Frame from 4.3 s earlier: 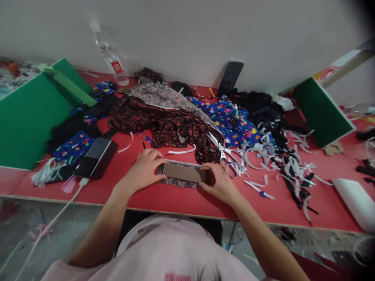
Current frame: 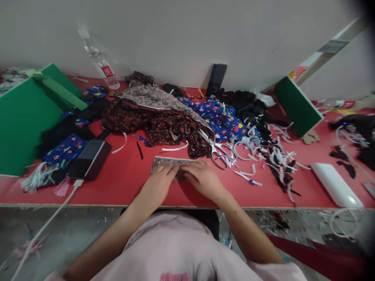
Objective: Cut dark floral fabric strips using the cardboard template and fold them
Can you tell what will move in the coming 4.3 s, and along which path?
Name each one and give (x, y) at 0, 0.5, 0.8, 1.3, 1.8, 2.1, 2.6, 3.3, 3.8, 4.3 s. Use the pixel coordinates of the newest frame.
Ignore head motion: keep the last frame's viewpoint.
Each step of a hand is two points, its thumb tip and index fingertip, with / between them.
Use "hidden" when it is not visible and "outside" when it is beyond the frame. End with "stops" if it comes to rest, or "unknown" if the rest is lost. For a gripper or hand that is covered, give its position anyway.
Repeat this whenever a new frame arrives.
thin white tape roll: (243, 150) (243, 150) (243, 150) (243, 150) (243, 150) (248, 151) (257, 153) (186, 163) (190, 175) (189, 182)
left hand: (166, 177)/(178, 168) (174, 179)/(186, 173) (176, 179)/(186, 173) (175, 179)/(185, 171) (167, 178)/(178, 171) (165, 177)/(178, 171) (165, 177)/(178, 170) (173, 167)/(176, 165) (176, 173)/(178, 175) (157, 167)/(164, 165)
right hand: (189, 174)/(182, 170) (200, 169)/(199, 170) (191, 175)/(189, 166) (198, 175)/(192, 169) (194, 179)/(185, 175) (231, 154)/(226, 151) (254, 151)/(252, 150) (187, 175)/(185, 174) (194, 173)/(192, 173) (173, 173)/(172, 176)

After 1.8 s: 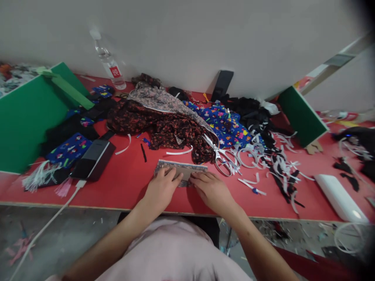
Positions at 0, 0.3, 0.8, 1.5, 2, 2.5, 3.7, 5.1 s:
thin white tape roll: (247, 158) (253, 159) (263, 161) (191, 168) (196, 182) (194, 188) (188, 189) hidden
white tape backing strip: hidden hidden hidden hidden hidden (170, 178) (165, 175) (181, 178)
left hand: (171, 182)/(182, 176) (169, 181)/(181, 175) (169, 182)/(181, 175) (179, 173)/(181, 170) (182, 179)/(183, 181) (161, 171)/(168, 169) (160, 173)/(167, 172) (160, 173)/(165, 176)
right hand: (198, 185)/(189, 180) (236, 161)/(231, 158) (260, 158)/(257, 158) (192, 181)/(191, 180) (200, 179)/(197, 180) (177, 178)/(176, 180) (172, 174)/(173, 177) (209, 179)/(207, 180)

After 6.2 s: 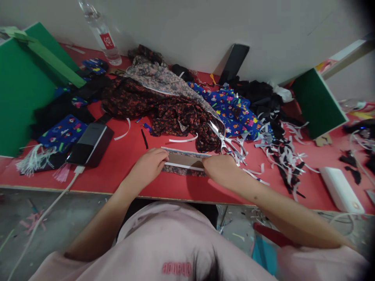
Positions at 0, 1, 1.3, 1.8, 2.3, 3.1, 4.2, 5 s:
dark floral fabric strip: (183, 171) (183, 171) (183, 171) (183, 171) (183, 171) (183, 171) (182, 170) (189, 165)
thin white tape roll: hidden hidden hidden (234, 174) (232, 174) (267, 170) (253, 159) (253, 159)
left hand: (165, 162)/(169, 163) (192, 164)/(193, 166) (196, 163)/(197, 165) (205, 169)/(198, 165) (205, 169)/(197, 166) (205, 169)/(198, 166) (168, 165)/(173, 161) (167, 159)/(170, 158)
right hand: (212, 167)/(209, 167) (211, 166)/(208, 166) (213, 166)/(209, 166) (216, 172)/(217, 169) (215, 174)/(216, 172) (249, 170)/(249, 168) (200, 165)/(196, 170) (173, 165)/(172, 166)

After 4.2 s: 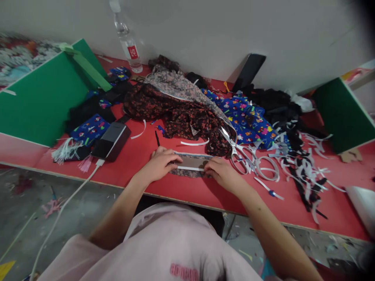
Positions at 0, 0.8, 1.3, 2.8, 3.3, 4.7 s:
brown cardboard template: (192, 163) (199, 163) stops
dark floral fabric strip: (190, 173) (198, 169) stops
white tape backing strip: (191, 169) (200, 167) stops
right hand: (209, 170)/(205, 174) (183, 167)/(181, 167) stops

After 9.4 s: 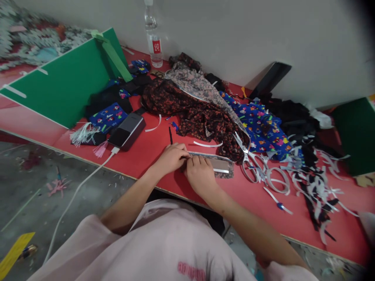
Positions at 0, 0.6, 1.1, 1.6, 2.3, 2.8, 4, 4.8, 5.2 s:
brown cardboard template: (209, 165) (208, 165) (209, 164) (209, 164) (209, 164) (209, 163) (207, 164) (217, 166) (214, 164)
white tape backing strip: (213, 170) (208, 169) (214, 170) (214, 170) (214, 170) (215, 169) (220, 169) (221, 170) hidden
left hand: (187, 159)/(190, 160) (190, 161)/(191, 160) (190, 160)/(192, 160) (186, 159)/(190, 161) (190, 161)/(192, 160) (187, 160)/(190, 161) (190, 161)/(192, 161) (204, 166)/(212, 165) (204, 165)/(211, 167)
right hand: (189, 165)/(189, 163) (198, 165)/(198, 165) (190, 167)/(190, 166) (190, 166)/(191, 164) (191, 167)/(191, 166) (190, 166)/(193, 164) (282, 185)/(281, 185) (228, 171)/(224, 171) (294, 187)/(290, 181)

